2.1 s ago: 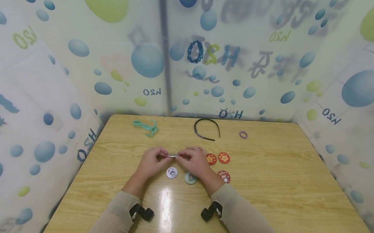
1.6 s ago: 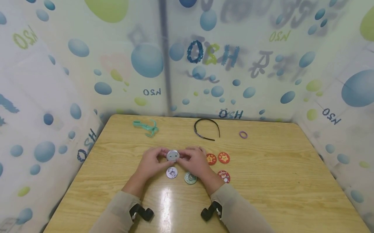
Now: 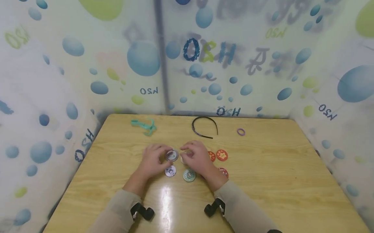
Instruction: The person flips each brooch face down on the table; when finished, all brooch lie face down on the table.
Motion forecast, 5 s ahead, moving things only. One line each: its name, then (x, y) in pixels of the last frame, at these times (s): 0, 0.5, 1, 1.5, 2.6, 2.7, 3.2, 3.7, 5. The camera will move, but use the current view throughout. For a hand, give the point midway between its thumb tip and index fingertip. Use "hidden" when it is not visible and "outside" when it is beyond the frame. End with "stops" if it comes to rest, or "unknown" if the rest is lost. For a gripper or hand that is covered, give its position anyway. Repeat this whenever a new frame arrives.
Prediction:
left hand: (169, 156) (183, 158) stops
right hand: (178, 152) (194, 157) (189, 159) (189, 158) stops

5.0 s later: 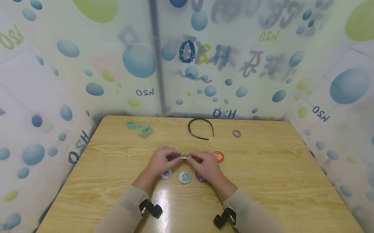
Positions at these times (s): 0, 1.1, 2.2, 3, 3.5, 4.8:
left hand: (178, 158) (178, 157) (178, 157) (184, 155) (199, 156) (199, 158)
right hand: (185, 157) (186, 157) (188, 156) (200, 153) (209, 157) (205, 159)

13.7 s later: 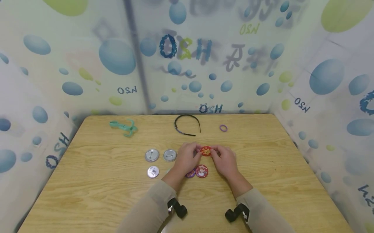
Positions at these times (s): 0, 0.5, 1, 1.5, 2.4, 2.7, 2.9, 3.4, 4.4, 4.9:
left hand: (199, 151) (199, 152) (201, 154) (203, 154) (202, 154) (202, 154) (202, 152) (195, 152) (147, 164) (142, 170)
right hand: (207, 149) (207, 149) (205, 152) (206, 152) (206, 153) (206, 154) (205, 153) (198, 151) (159, 166) (147, 172)

